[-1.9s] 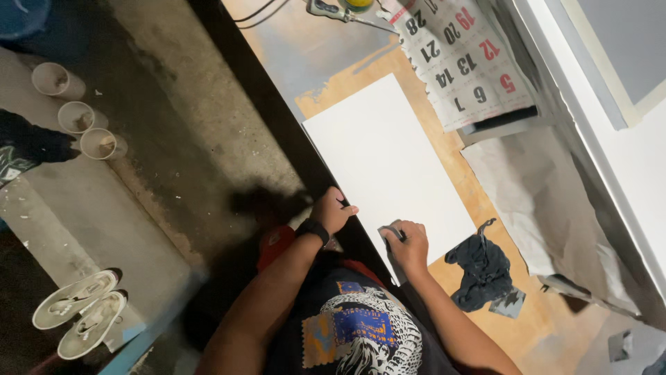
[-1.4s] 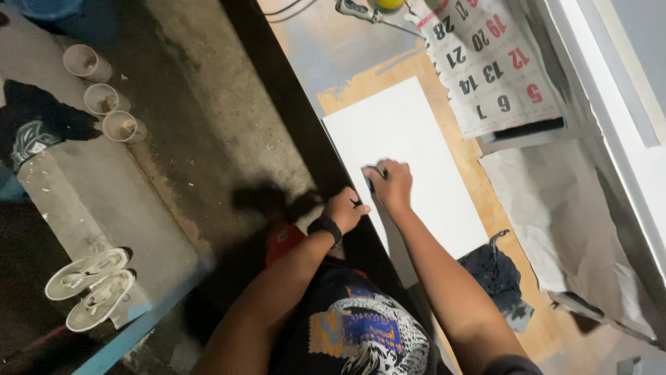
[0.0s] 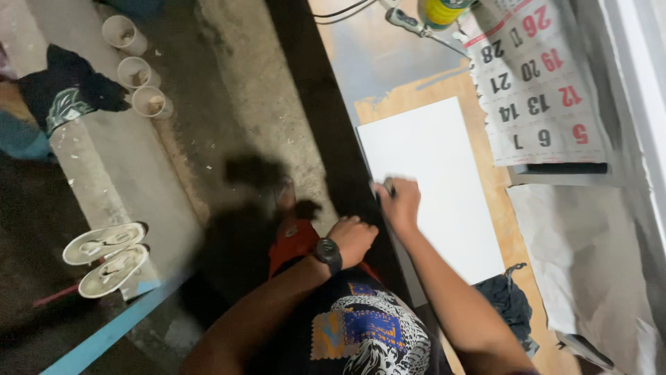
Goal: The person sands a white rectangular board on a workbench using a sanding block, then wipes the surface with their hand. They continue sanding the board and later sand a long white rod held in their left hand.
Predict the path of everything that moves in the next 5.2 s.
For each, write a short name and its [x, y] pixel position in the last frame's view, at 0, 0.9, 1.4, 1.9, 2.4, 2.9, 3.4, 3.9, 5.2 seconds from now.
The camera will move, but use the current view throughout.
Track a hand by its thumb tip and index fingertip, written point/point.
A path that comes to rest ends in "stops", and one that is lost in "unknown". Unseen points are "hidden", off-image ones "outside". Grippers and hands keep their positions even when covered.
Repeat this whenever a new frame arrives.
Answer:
small dark gray sanding block: [386, 189] [392, 184] [401, 201] [371, 137] [390, 186] [393, 195] [373, 141] [383, 151] [385, 165]
left hand: [369, 247]/[372, 235] [385, 260]/[401, 255] [369, 249]/[391, 240] [361, 257]/[383, 248] [358, 256]/[392, 241] [360, 256]/[391, 238] [369, 258]/[378, 223] [376, 256]/[382, 216] [374, 249]/[383, 212]
right hand: [372, 186]/[388, 194] [380, 178]/[395, 185] [385, 197]/[403, 205] [363, 134]/[378, 138] [380, 182]/[396, 191] [382, 191]/[399, 200] [363, 137]/[381, 143] [374, 149]/[394, 155] [378, 166]/[395, 172]

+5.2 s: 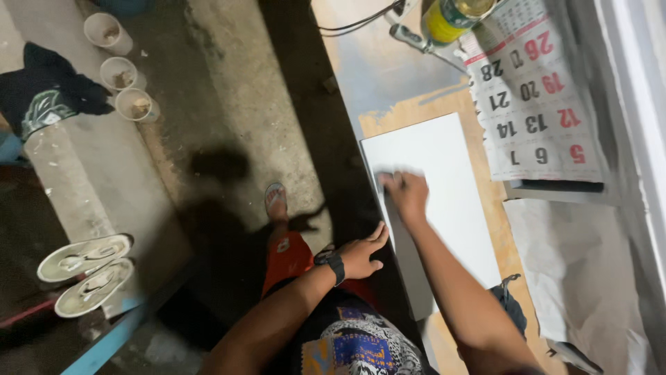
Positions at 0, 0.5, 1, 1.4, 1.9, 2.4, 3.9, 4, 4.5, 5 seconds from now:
small dark gray sanding block: [387, 180] [395, 211] [382, 173] [389, 170] [405, 223] [394, 188] [414, 230] [412, 218] [409, 208] [402, 141]
right hand: [381, 181]/[397, 187] [386, 215]/[405, 223] [372, 172]/[390, 176] [381, 166]/[399, 175] [396, 223]/[414, 234] [384, 187]/[402, 197] [408, 231]/[423, 243] [404, 217]/[421, 227] [403, 207]/[416, 220] [396, 140]/[411, 150]

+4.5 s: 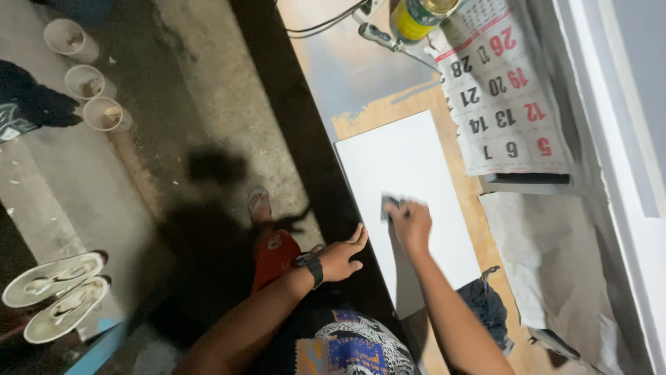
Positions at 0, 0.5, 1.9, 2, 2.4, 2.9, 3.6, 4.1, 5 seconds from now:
small dark gray sanding block: [391, 207] [382, 141] [397, 154] [396, 195] [400, 137] [401, 199] [400, 184] [403, 213] [415, 138]
right hand: [386, 207]/[399, 219] [375, 141]/[390, 150] [392, 153]/[405, 165] [390, 195]/[403, 208] [395, 135]/[408, 147] [396, 198]/[407, 211] [396, 182]/[407, 194] [402, 214]/[410, 226] [413, 136]/[423, 147]

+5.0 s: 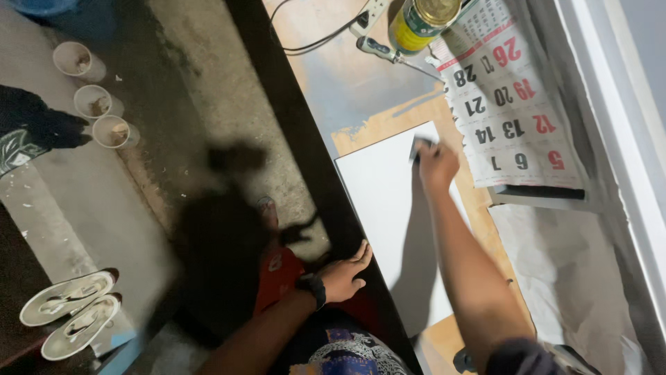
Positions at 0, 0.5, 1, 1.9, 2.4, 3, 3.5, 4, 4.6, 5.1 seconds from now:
small dark gray sanding block: [420, 149] [417, 216] [419, 203] [429, 200] [435, 224] [431, 180] [422, 128] [436, 184] [451, 215] [443, 185]
left hand: [361, 282]/[371, 249] [380, 233]/[358, 184] [377, 238]/[358, 183] stops
right hand: [418, 147]/[429, 158] [414, 213]/[425, 226] [414, 201]/[427, 214] [424, 198]/[437, 211] [432, 223]/[444, 237] [426, 179]/[438, 191] [418, 125]/[431, 137] [430, 183]/[445, 194] [447, 213]/[460, 224] [438, 184]/[452, 196]

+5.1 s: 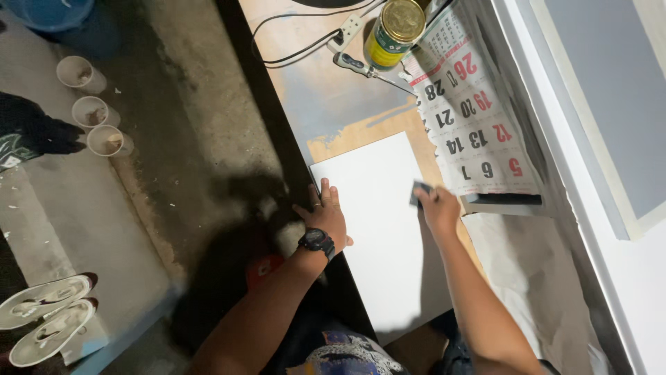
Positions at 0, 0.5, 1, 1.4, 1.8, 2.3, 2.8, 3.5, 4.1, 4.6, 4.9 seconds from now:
small dark gray sanding block: [420, 194] [406, 141] [413, 154] [419, 200] [407, 139] [407, 156] [401, 221] [386, 225] [370, 232] [375, 187] [367, 219]
left hand: [349, 242]/[333, 190] [350, 243]/[332, 191] [351, 243]/[333, 190] [350, 243]/[332, 190] [349, 241]/[333, 189] [349, 242]/[333, 191] [350, 240]/[334, 189] [333, 239]/[337, 194] [317, 210]/[333, 173] [302, 225]/[326, 195] [298, 228]/[322, 204]
right hand: [415, 193]/[429, 205] [403, 139]/[415, 147] [409, 152]/[422, 159] [416, 199]/[430, 208] [405, 139]/[417, 146] [403, 154]/[415, 163] [398, 220]/[410, 231] [381, 224]/[393, 237] [369, 229]/[376, 244] [371, 184]/[380, 199] [362, 213]/[373, 230]

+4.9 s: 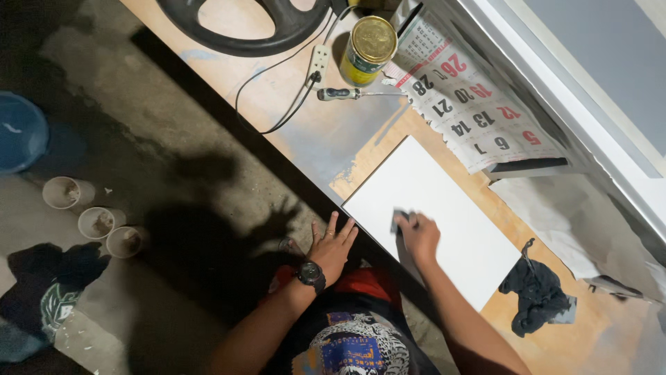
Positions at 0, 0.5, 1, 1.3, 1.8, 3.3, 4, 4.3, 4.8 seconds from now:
small dark gray sanding block: [401, 221] [399, 244] [384, 211] [391, 233] [400, 247] [375, 225] [351, 201] [385, 234] [351, 199]
left hand: [345, 257]/[357, 228] [323, 254]/[322, 225] [339, 250]/[334, 220] [323, 253]/[320, 222] [327, 252]/[322, 223] [323, 258]/[315, 228] [318, 261]/[309, 232] [320, 261]/[314, 229] [317, 263]/[309, 234]
right hand: [394, 218]/[410, 228] [395, 243]/[408, 252] [376, 210]/[393, 218] [384, 230]/[401, 238] [393, 249]/[412, 253] [367, 225]/[385, 226] [347, 205]/[363, 208] [378, 234]/[396, 237] [347, 200]/[363, 203]

